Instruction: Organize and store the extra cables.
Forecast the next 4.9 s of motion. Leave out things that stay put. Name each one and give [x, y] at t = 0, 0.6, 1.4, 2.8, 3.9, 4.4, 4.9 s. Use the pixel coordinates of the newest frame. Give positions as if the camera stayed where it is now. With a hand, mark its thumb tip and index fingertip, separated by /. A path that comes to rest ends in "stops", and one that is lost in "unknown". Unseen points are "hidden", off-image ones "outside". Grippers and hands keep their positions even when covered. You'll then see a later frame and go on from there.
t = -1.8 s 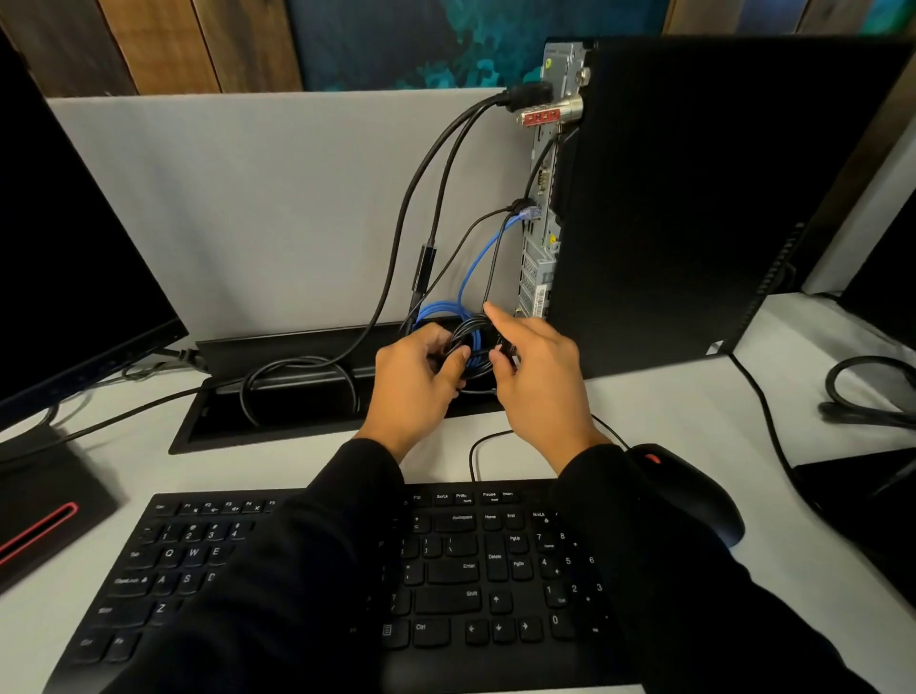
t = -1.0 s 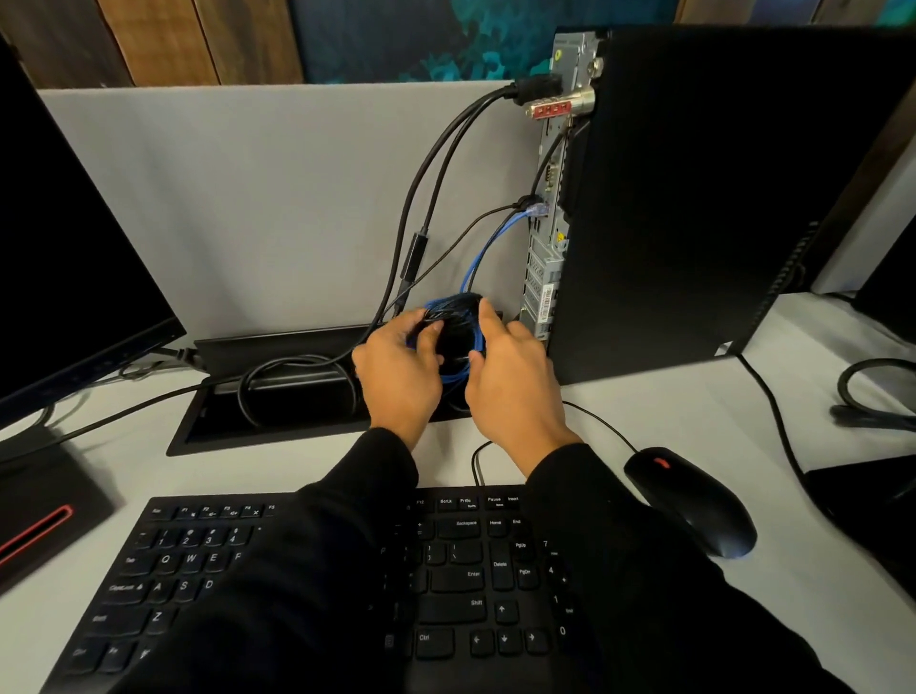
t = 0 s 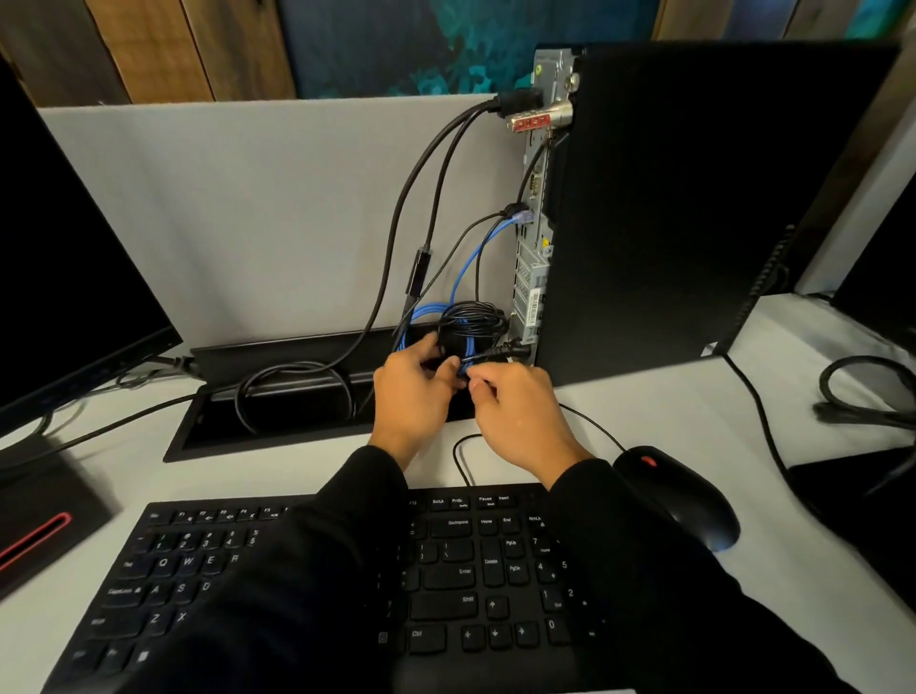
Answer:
coiled black USB keyboard cable: [471, 323] [474, 319] [457, 314] [459, 315] [442, 329] [468, 334] [454, 325]
coiled blue ethernet cable: [434, 329] [433, 342] [430, 352] stops
left hand: [454, 360]/[453, 341] [415, 376]/[429, 336] [425, 460]/[424, 446] [410, 457]/[415, 441] [469, 224]/[481, 250] [473, 234]/[474, 232] [443, 239]/[459, 242]
right hand: [478, 378]/[465, 392] [490, 420]/[487, 406] [486, 412]/[500, 428] [479, 424]/[482, 397] [473, 260]/[465, 276] [477, 275]/[467, 281] [469, 316]/[449, 292]

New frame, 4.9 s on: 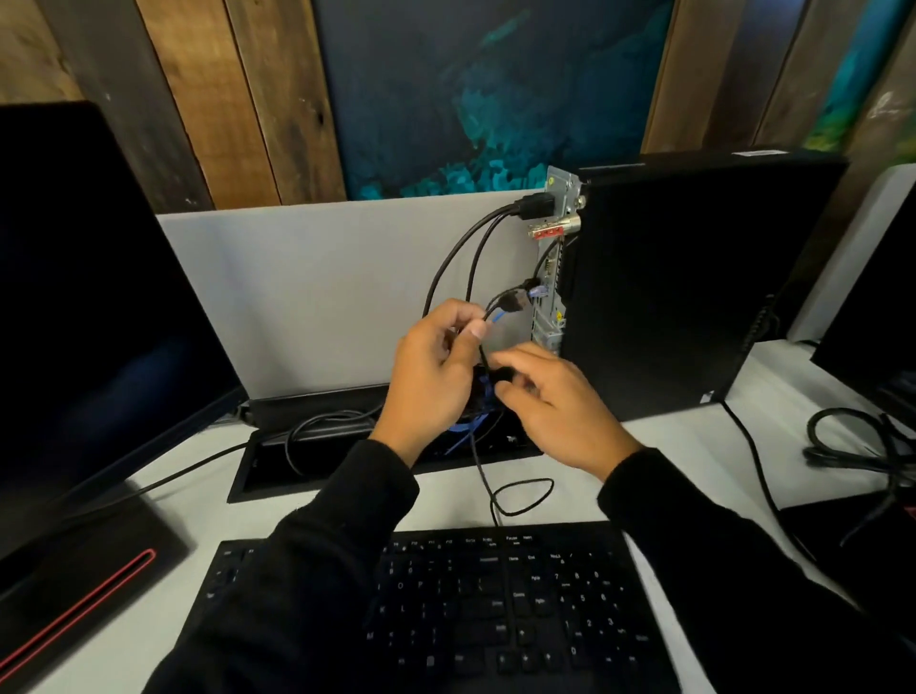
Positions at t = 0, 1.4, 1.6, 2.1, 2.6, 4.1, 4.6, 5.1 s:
coiled black USB keyboard cable: [482, 386] [466, 477] [481, 482] [492, 480] [504, 507] [526, 481] [429, 454] [429, 452]
left hand: [477, 322]/[490, 324] [456, 484]/[471, 454] [463, 487]/[483, 450] [489, 496]/[495, 491] [490, 490]/[508, 497] [497, 478]/[532, 477] [397, 456]/[422, 448] [402, 449]/[416, 460]
right hand: [497, 382]/[479, 361] [486, 513]/[488, 518] [483, 514]/[477, 491] [491, 515]/[482, 472] [521, 482]/[508, 488] [530, 490]/[537, 460] [553, 455]/[548, 463] [510, 493]/[526, 436]

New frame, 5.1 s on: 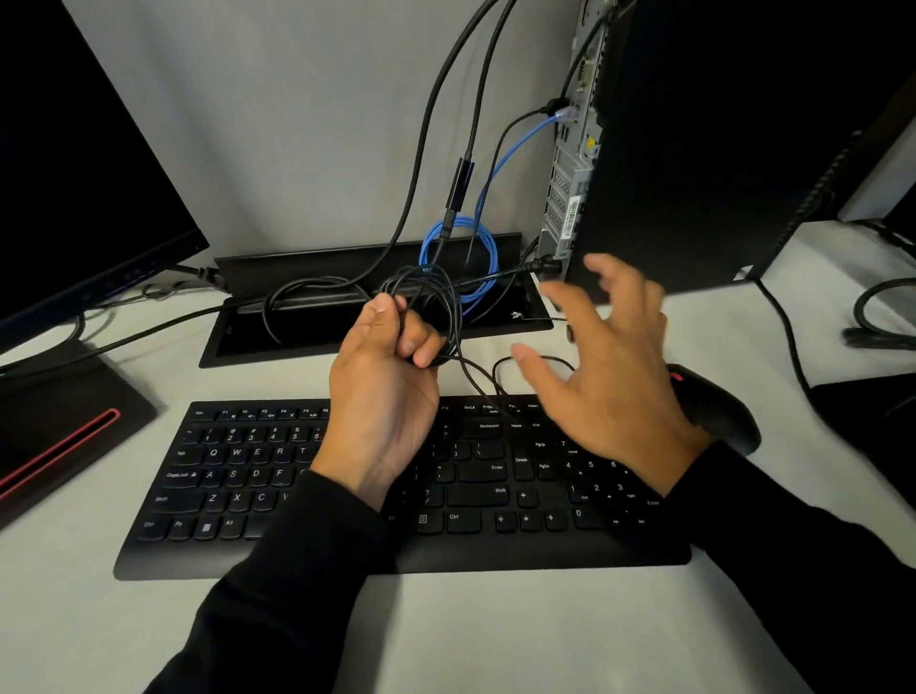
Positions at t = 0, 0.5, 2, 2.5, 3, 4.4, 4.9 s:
coiled black USB keyboard cable: [424, 308] [414, 297] [448, 305] [457, 329] [409, 306] [304, 308] [243, 282]
left hand: [391, 295]/[407, 307] [403, 295]/[409, 287] [451, 321]/[482, 333] [433, 302]/[449, 335] [366, 281]/[391, 305] [250, 265]/[258, 325] [183, 261]/[232, 246]
right hand: [516, 352]/[538, 290] [508, 352]/[512, 380] [567, 265]/[556, 297] [614, 288]/[585, 267] [590, 277]/[625, 318] [623, 91]/[670, 135] [599, 197]/[595, 216]

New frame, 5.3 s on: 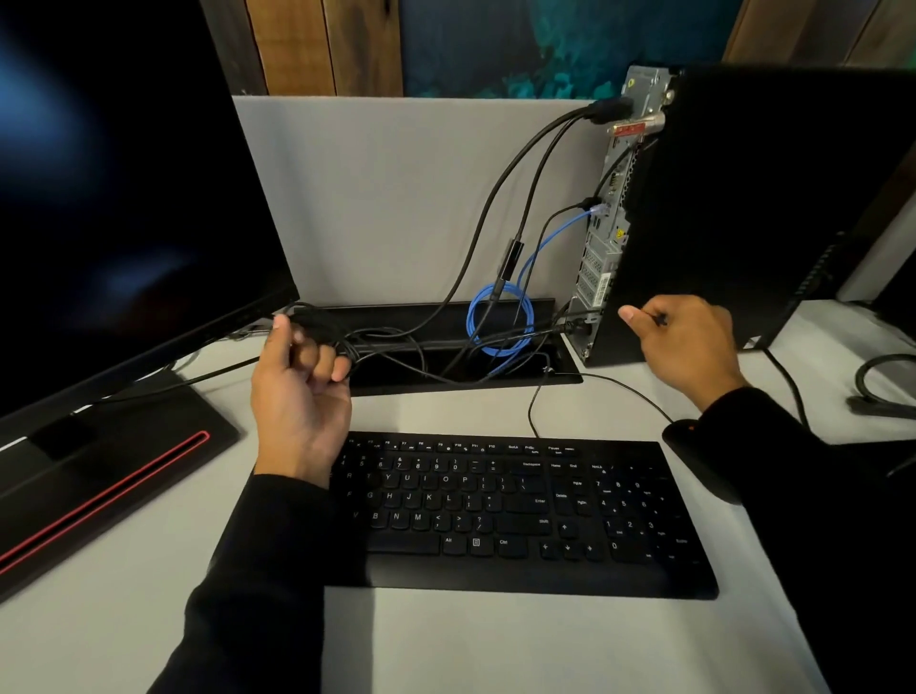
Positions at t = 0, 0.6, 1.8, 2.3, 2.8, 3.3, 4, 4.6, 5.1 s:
coiled black USB keyboard cable: [318, 335] [323, 366] [414, 360] [528, 308] [546, 340] [548, 345] [534, 355] [548, 349] [527, 345]
left hand: [285, 315]/[302, 336] [300, 339]/[301, 375] [428, 344]/[447, 343] [537, 319]/[532, 322] [536, 355]/[531, 369] [541, 371]/[530, 380] [531, 359]/[518, 381] [593, 244]/[609, 277] [561, 229]/[574, 235]
right hand: [623, 306]/[642, 339] [645, 274]/[648, 303] [600, 337]/[621, 295] [669, 224]/[686, 224] [709, 207]/[722, 215] [644, 242]/[655, 250] [605, 286]/[616, 284] [571, 310]/[577, 305] [655, 170]/[686, 98]

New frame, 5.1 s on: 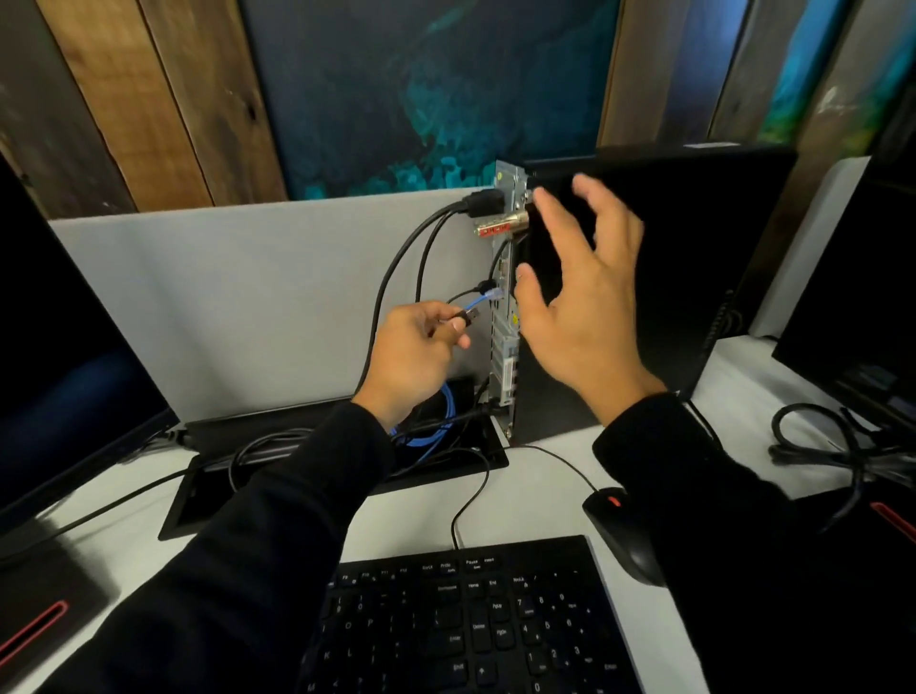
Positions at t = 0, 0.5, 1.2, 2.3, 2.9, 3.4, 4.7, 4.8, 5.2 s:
coiled black USB keyboard cable: [437, 444] [449, 445] [454, 449] [450, 455] [448, 456] [470, 456] [415, 544] stops
left hand: [455, 320]/[468, 326] [451, 292]/[462, 290] [458, 299]/[476, 285] [412, 451]/[429, 438] [424, 457]/[427, 463] [457, 453]/[464, 465] [420, 474]/[411, 439] [391, 467]/[390, 457] [278, 472]/[268, 426]
right hand: [527, 268]/[544, 198] [545, 259]/[545, 160] [542, 266]/[547, 161] [459, 474]/[454, 427] [475, 453]/[477, 464] [482, 452]/[477, 451] [456, 458]/[463, 439] [441, 457]/[447, 441] [373, 480]/[372, 428]

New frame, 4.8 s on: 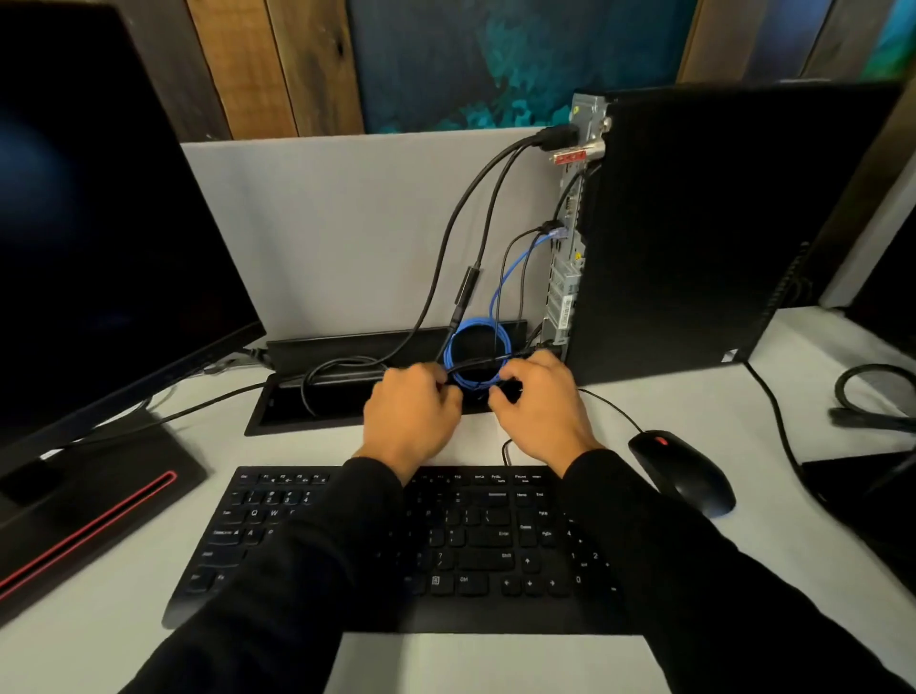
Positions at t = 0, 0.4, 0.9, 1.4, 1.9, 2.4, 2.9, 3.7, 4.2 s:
coiled black USB keyboard cable: [479, 403] [479, 403] [479, 403] [479, 403] [504, 420] [505, 413] [515, 393] stops
thick black looped monitor cable: [343, 369] [355, 368] [371, 393] [373, 393] [354, 386] stops
black cable with inline adapter: [467, 286] [467, 286] [493, 281] [490, 287] stops
left hand: [449, 389]/[447, 383] [344, 391]/[335, 352] [360, 401]/[367, 388] [367, 403]/[362, 380] [479, 389]/[480, 389] [510, 401]/[508, 383] [455, 515]/[444, 453] [448, 496]/[436, 447] [449, 477]/[440, 467]
right hand: [495, 387]/[500, 374] [432, 399]/[432, 355] [477, 376]/[467, 368] [471, 399]/[486, 399] [504, 367]/[525, 343] [515, 371]/[507, 343] [461, 465]/[472, 422] [463, 494]/[470, 452] [461, 490]/[466, 469]

